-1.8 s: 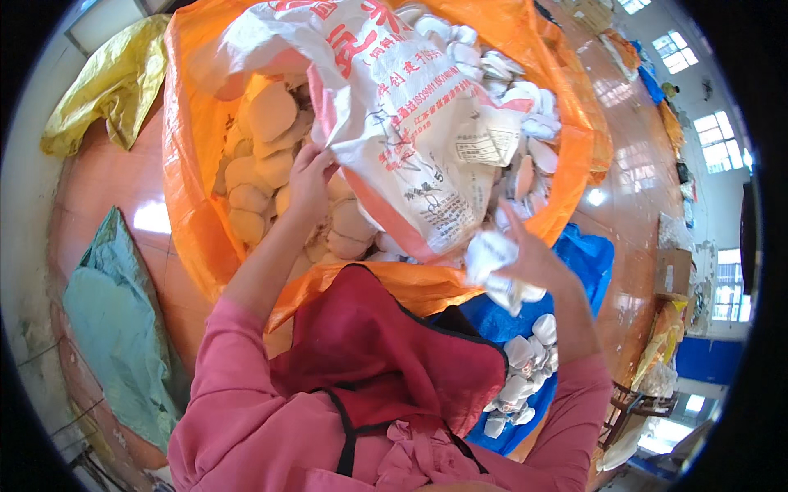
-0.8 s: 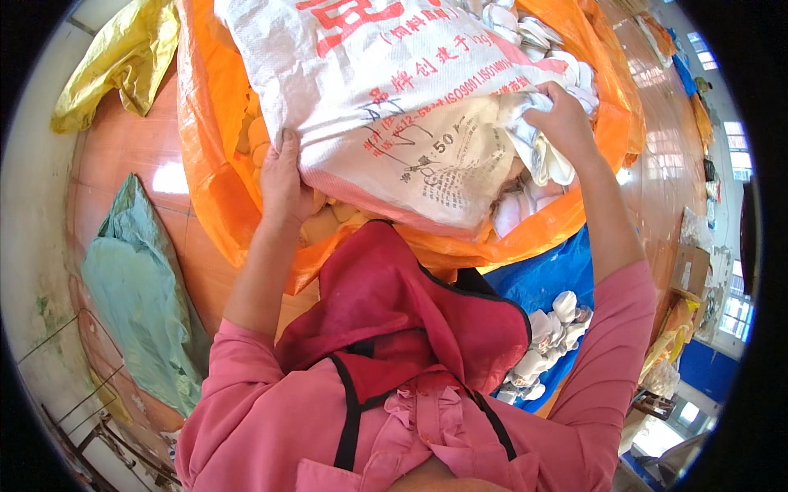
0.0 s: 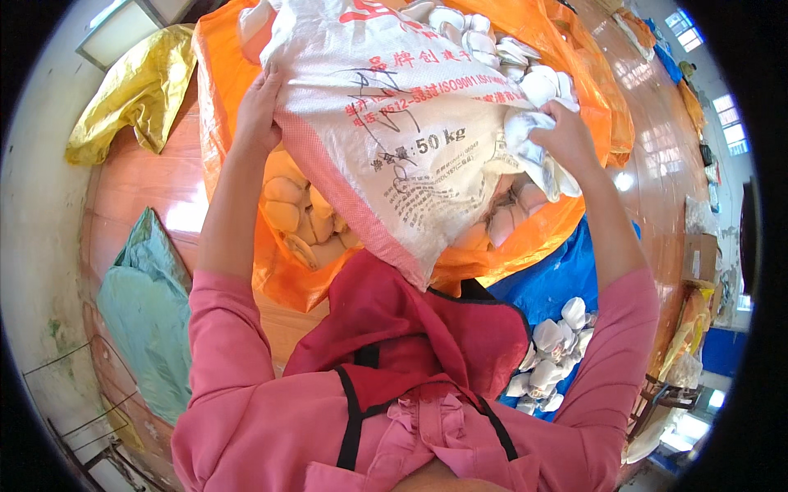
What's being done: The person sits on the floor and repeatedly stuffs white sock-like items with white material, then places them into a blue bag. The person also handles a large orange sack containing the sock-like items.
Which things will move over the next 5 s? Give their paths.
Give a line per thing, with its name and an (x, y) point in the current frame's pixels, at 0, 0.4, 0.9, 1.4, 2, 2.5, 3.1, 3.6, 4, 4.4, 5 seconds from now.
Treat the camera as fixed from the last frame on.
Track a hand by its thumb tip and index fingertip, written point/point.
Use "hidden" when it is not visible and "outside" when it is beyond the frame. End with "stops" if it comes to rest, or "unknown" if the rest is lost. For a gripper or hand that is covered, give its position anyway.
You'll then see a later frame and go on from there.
white woven sack with red print: (394, 117) (404, 122) (407, 126) (408, 128) (411, 120) (438, 115) (433, 136) stops
bunch of white fabric pads: (537, 150) (537, 173) (534, 177) (532, 176) (530, 168) (548, 211) (518, 251) stops
left hand: (278, 65)/(290, 64) (300, 42)/(316, 44) (298, 42)/(318, 48) (301, 54)/(315, 46) (351, 158)/(355, 152) (346, 18)/(360, 27) (388, 5)/(395, 30) (390, 5)/(399, 31) (389, 9)/(396, 33) (389, 12)/(396, 34) (384, 17)/(387, 38)
right hand: (534, 134)/(540, 116) (535, 156)/(541, 141) (530, 157)/(537, 145) (530, 155)/(535, 140) (541, 140)/(540, 128) (572, 191)/(566, 170) (548, 236)/(542, 217) stops

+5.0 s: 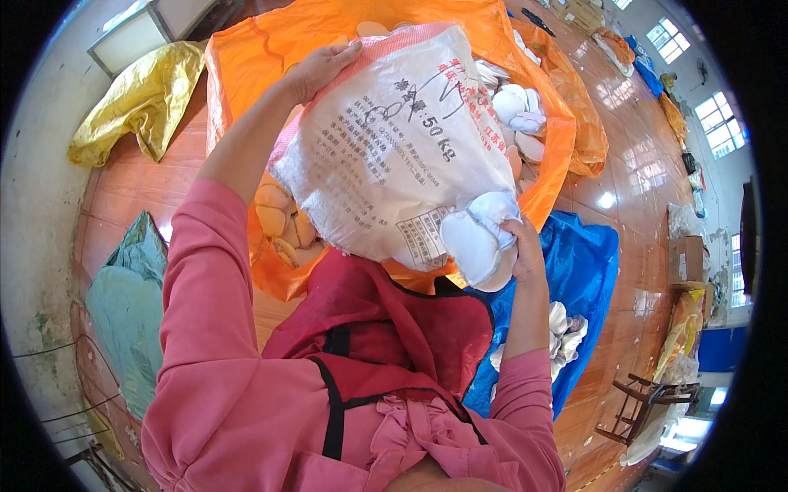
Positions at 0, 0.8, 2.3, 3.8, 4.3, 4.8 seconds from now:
white woven sack with red print: (394, 141) (399, 141) (414, 141) (394, 158) (405, 179) (399, 182)
bunch of white fabric pads: (479, 240) (483, 227) (445, 296) (459, 259) (459, 274) (460, 278)
left hand: (360, 46)/(364, 63) (355, 55)/(355, 67) (433, 222)/(444, 217) (278, 173)/(283, 178) (411, 187)/(436, 182) (378, 154)/(403, 148)
right hand: (504, 221)/(501, 209) (506, 208)/(507, 193) (479, 262)/(450, 250) (483, 244)/(471, 235) (484, 264)/(475, 254) (485, 267)/(476, 258)

